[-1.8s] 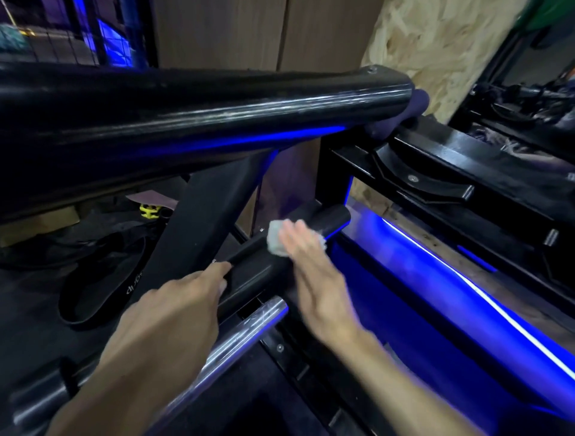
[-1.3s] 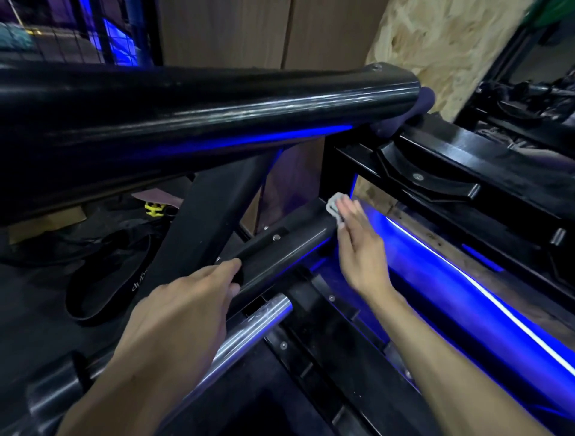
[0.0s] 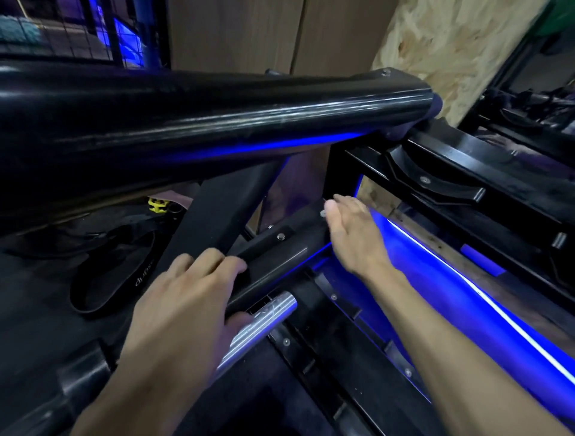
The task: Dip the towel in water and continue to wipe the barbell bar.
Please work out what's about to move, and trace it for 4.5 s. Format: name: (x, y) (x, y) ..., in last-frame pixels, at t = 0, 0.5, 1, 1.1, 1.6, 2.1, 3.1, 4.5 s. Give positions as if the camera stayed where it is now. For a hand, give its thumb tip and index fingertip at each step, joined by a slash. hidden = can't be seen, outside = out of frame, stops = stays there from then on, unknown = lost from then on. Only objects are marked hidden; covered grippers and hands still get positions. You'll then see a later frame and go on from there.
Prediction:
small pale grey-green towel: (324, 213) (358, 224) (319, 232) (355, 214) (363, 200) (343, 210) (360, 222) (254, 352)
left hand: (253, 331)/(246, 273) (258, 305)/(255, 276) (241, 268)/(244, 273) (245, 273)/(250, 268) (237, 270)/(248, 258) (250, 281)/(253, 253) (257, 284)/(243, 249) (149, 309)/(173, 294)
right hand: (328, 200)/(327, 213) (360, 213)/(347, 214) (328, 236)/(310, 224) (364, 216)/(350, 201) (361, 199)/(360, 188) (357, 219)/(342, 202) (370, 229)/(363, 207) (267, 360)/(248, 337)

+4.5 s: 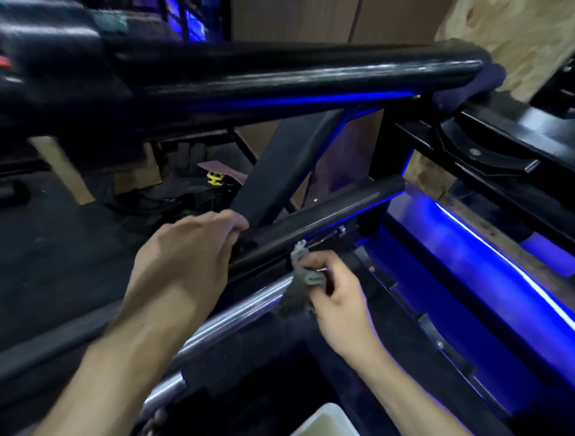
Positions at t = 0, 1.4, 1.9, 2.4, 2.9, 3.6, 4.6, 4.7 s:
small pale grey-green towel: (301, 281) hidden (333, 372) (339, 246) (298, 263) (310, 252) (281, 274) (310, 254)

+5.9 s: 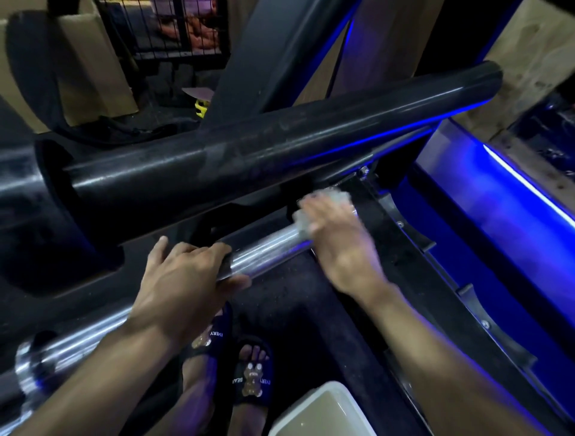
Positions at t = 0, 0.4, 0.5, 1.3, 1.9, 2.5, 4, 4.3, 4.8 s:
small pale grey-green towel: (323, 203) (331, 210) (336, 210) (326, 199) (311, 218) (325, 214) (291, 235) (301, 219) (294, 226)
left hand: (251, 276)/(228, 257) (250, 270)/(230, 263) (251, 271)/(230, 264) (249, 299)/(232, 260) (250, 299)/(228, 260) (238, 302)/(215, 239) (159, 304)/(150, 275) (235, 321)/(224, 272) (245, 269)/(241, 251)
right hand: (312, 232)/(303, 214) (323, 238)/(318, 212) (321, 227)/(323, 199) (296, 222)/(288, 221) (306, 235)/(300, 216) (316, 219)/(319, 217) (259, 260)/(279, 222) (294, 247)/(292, 211) (281, 267)/(281, 223)

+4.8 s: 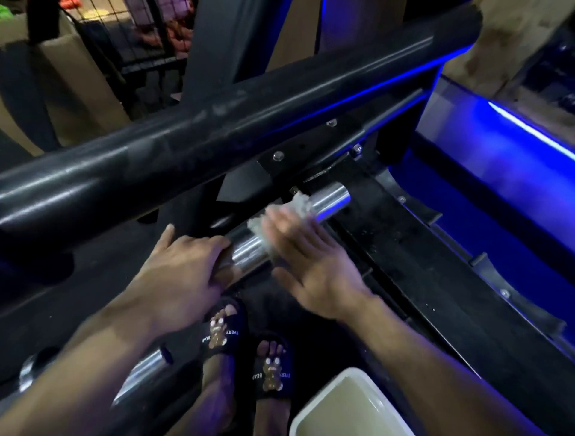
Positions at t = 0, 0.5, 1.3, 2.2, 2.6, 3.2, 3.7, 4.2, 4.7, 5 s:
small pale grey-green towel: (283, 216) (322, 192) (328, 186) (328, 196) (296, 213) (199, 267) (198, 270) (225, 250) (108, 324) (47, 352)
left hand: (237, 266)/(232, 247) (244, 272)/(229, 259) (236, 256)/(232, 252) (213, 253)/(209, 228) (153, 277)/(153, 257) (134, 295)/(146, 284) (42, 378)/(43, 321) (55, 416)/(19, 327) (16, 410)/(18, 333) (28, 402)/(33, 341)
right hand: (275, 259)/(269, 214) (301, 224)/(311, 185) (290, 221)/(293, 183) (311, 221)/(323, 189) (282, 236)/(298, 196) (161, 320)/(157, 281) (183, 304)/(176, 282) (225, 251)/(236, 237) (114, 325)/(111, 302) (56, 344)/(44, 344)

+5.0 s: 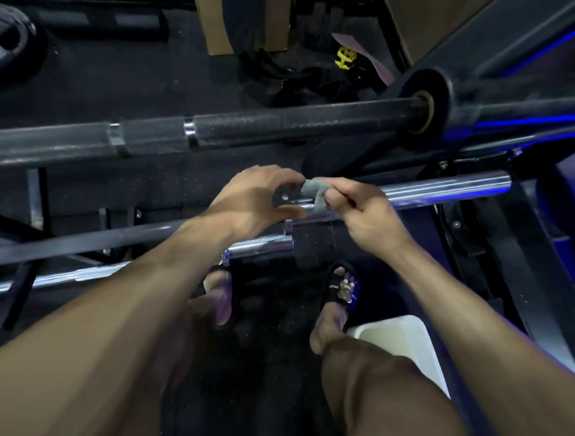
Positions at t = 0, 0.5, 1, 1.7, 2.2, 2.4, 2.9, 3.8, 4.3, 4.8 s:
small pale grey-green towel: (316, 191) (331, 210) (357, 177) (357, 191) (372, 186) (297, 201) (328, 188) (335, 190) (344, 189) (326, 192)
left hand: (306, 213)/(304, 182) (323, 202)/(305, 202) (301, 169)/(295, 189) (291, 211)/(276, 202) (287, 206)/(268, 212) (287, 203)/(272, 211) (286, 201)/(271, 208) (293, 231)/(303, 185) (298, 232)/(289, 195) (295, 226)/(291, 183)
right hand: (328, 189)/(313, 187) (335, 188)/(331, 196) (370, 155)/(367, 179) (359, 207)/(357, 177) (365, 200)/(365, 180) (298, 214)/(294, 189) (340, 202)/(329, 187) (342, 199)/(328, 187) (350, 193)/(339, 185) (336, 200)/(323, 188)

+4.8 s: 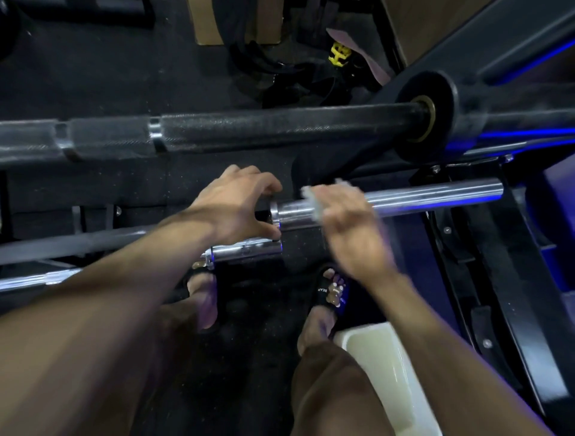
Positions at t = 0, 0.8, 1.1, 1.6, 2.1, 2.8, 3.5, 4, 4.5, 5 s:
small pale grey-green towel: (316, 197) (254, 204) (268, 211) (269, 210) (266, 207) (260, 188) (284, 196) (266, 201) (271, 210) (270, 201)
left hand: (282, 233)/(279, 187) (238, 198)/(247, 188) (254, 197)/(262, 195) (260, 181)/(254, 201) (268, 215)/(258, 226) (271, 218)/(260, 228) (273, 210)/(269, 224) (272, 220)/(271, 213) (273, 226)/(272, 213) (278, 229)/(272, 210)
right hand: (327, 207)/(313, 192) (256, 188)/(262, 204) (272, 211)/(269, 182) (273, 211)/(271, 189) (270, 211)/(271, 192) (266, 183)/(276, 203) (285, 193)/(284, 195) (262, 194)/(262, 192) (272, 227)/(271, 203) (266, 210)/(270, 202)

